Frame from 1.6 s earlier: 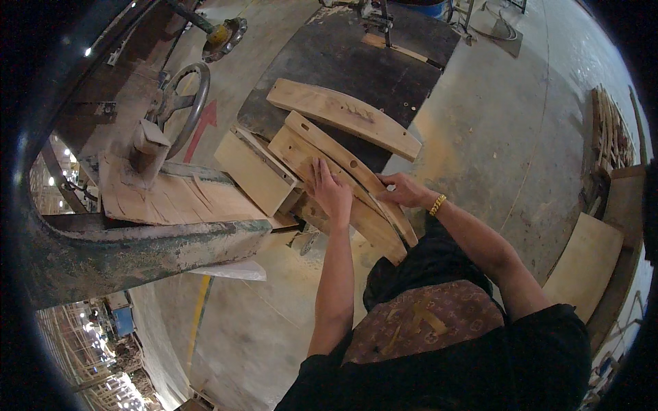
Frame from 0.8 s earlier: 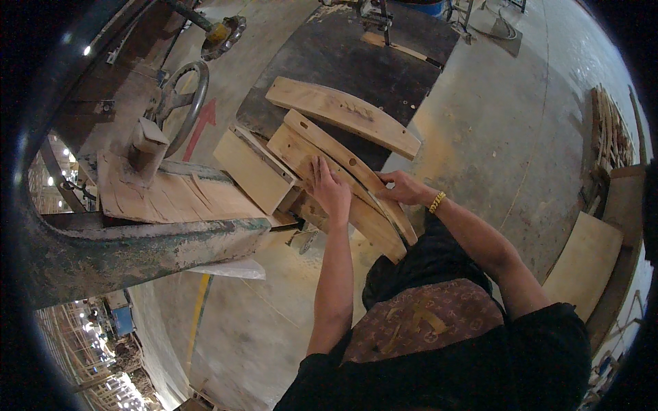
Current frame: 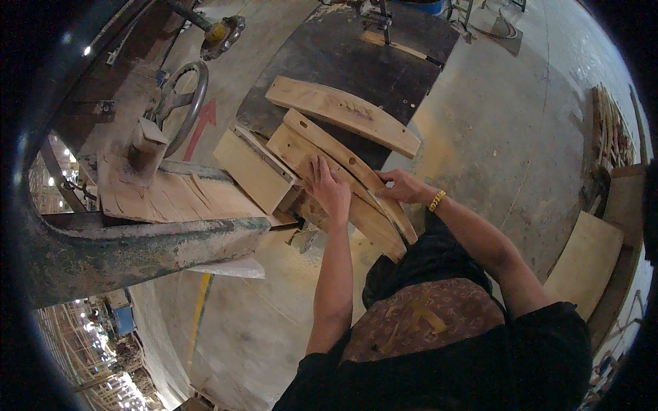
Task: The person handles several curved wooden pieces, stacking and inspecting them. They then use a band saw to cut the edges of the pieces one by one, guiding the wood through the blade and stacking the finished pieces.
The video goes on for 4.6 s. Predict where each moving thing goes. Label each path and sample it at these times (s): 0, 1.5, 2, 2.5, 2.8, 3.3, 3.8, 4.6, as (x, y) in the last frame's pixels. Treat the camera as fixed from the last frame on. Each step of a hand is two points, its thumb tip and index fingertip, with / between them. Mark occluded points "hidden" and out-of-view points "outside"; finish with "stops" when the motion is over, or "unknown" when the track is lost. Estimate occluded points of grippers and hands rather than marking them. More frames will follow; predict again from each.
left hand: (329, 171)/(321, 156) (332, 171)/(323, 156) (337, 167)/(329, 153) (343, 167)/(325, 155) (344, 168)/(323, 154) (342, 168)/(320, 155) (348, 169)/(332, 153) (336, 163)/(325, 151)

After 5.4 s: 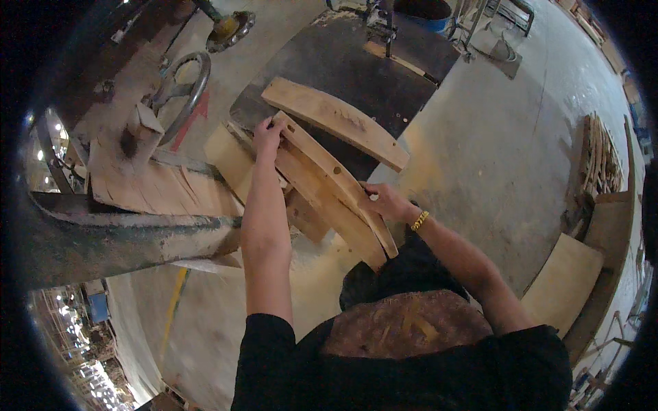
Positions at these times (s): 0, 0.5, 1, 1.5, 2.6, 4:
left hand: (285, 119)/(273, 116) (290, 116)/(278, 114) (282, 115)/(268, 111) (288, 116)/(277, 113) (282, 116)/(281, 114) (345, 199)/(334, 182)

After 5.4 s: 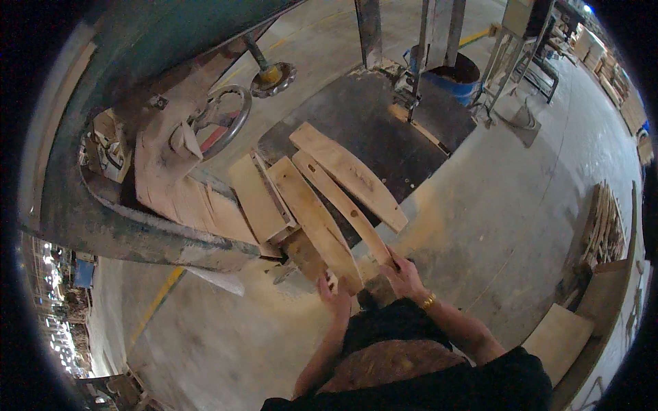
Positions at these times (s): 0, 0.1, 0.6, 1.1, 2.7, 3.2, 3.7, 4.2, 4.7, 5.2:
narrow curved wooden piece with holes and slots: (347, 207) (364, 195) (360, 162) (367, 166) (440, 193) (480, 155) (502, 128) (495, 121) (487, 119) (485, 120)
wide curved wooden board with dark stain: (353, 175) (353, 175) (344, 169) (352, 171) (444, 203) (485, 167) (508, 146) (504, 144) (497, 145) (494, 148)
left hand: (344, 276)/(324, 266) (355, 276)/(333, 263) (381, 198)/(344, 197) (386, 204)/(356, 200) (368, 185)/(365, 188) (393, 138)/(389, 142) (403, 110)/(396, 111) (403, 105)/(401, 106) (395, 107)/(390, 106) (400, 108)/(396, 106)
right hand: (383, 266)/(387, 247) (402, 259)/(404, 238) (388, 194)/(387, 183) (395, 200)/(393, 189) (507, 208)/(500, 205) (556, 184)/(544, 178) (587, 167)/(573, 156) (583, 157)/(569, 145) (578, 153)/(564, 142) (577, 152)/(563, 142)

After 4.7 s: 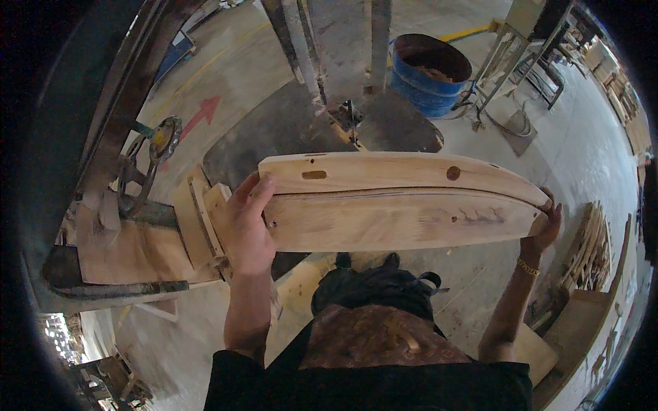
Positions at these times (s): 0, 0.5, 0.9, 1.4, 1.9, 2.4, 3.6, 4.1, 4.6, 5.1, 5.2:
narrow curved wooden piece with holes and slots: (419, 171) (415, 172) (413, 170) (420, 171) (409, 173) (415, 171) (348, 187) (283, 171) (254, 186) (261, 192) (261, 192)
wide curved wooden board with dark stain: (414, 220) (413, 221) (410, 220) (411, 218) (407, 221) (406, 219) (356, 218) (378, 238) (387, 232) (362, 198) (362, 195)
left hand: (266, 179)/(270, 170) (269, 182)/(273, 172) (267, 190)/(267, 176) (258, 183)/(260, 176) (258, 187)/(259, 180) (258, 188)/(256, 180) (275, 170)/(279, 170) (234, 157)/(232, 144) (287, 204)/(290, 189) (331, 168)/(311, 158) (331, 162)/(314, 151)
right hand: (560, 208)/(545, 188) (558, 206)/(543, 188) (557, 206)/(541, 188) (556, 205)/(536, 187) (553, 204)/(533, 187) (553, 201)/(532, 184) (447, 224)/(449, 215) (453, 274)/(450, 268) (457, 290)/(451, 285) (397, 278)/(413, 253) (399, 273)/(415, 247)

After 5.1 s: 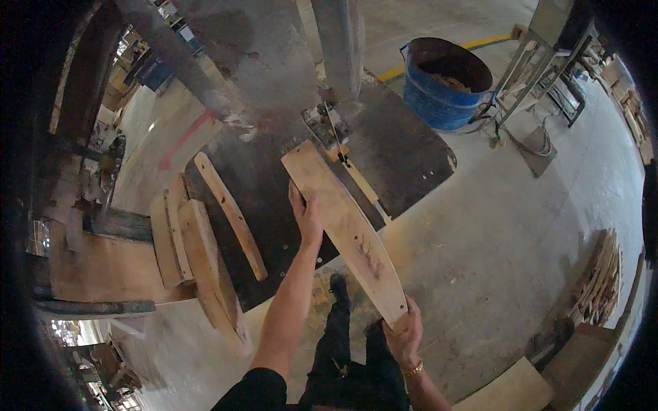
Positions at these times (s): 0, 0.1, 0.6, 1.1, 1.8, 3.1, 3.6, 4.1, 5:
wide curved wooden board with dark stain: (347, 230) (348, 226) (348, 208) (349, 209) (346, 206) (345, 205) (344, 201) (340, 198) (337, 194)
left hand: (313, 192)/(293, 176) (314, 184)/(297, 169) (307, 162)/(291, 148) (311, 162)/(295, 148) (307, 158)/(293, 144) (307, 156)/(290, 144) (303, 154)/(288, 142) (300, 150)/(287, 138) (296, 145)/(282, 134)
right hand: (382, 325)/(404, 299) (385, 320)/(407, 292) (379, 303)/(402, 272) (384, 302)/(404, 274) (377, 301)/(398, 273) (378, 298)/(398, 271) (376, 296)/(395, 267) (375, 291)/(394, 261) (375, 284)/(394, 250)

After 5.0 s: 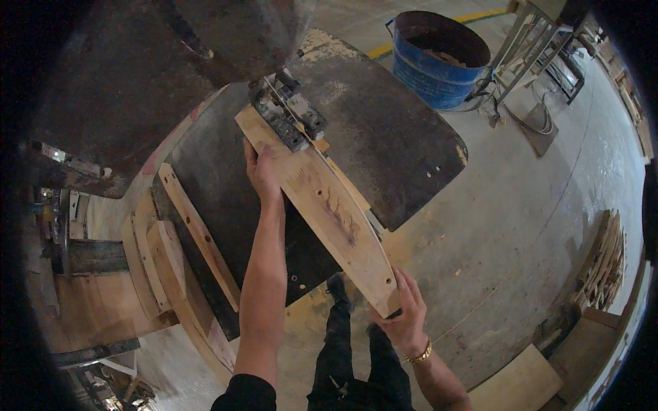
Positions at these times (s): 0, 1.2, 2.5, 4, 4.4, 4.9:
wide curved wooden board with dark stain: (319, 201) (314, 197) (313, 197) (309, 195) stops
left hand: (264, 144)/(249, 131) (258, 138)/(244, 128) (257, 137)/(243, 128) (253, 138)/(239, 125) stops
right hand: (372, 307)/(394, 268) (365, 302)/(387, 261) (366, 301)/(387, 260) (361, 298)/(383, 259) stops

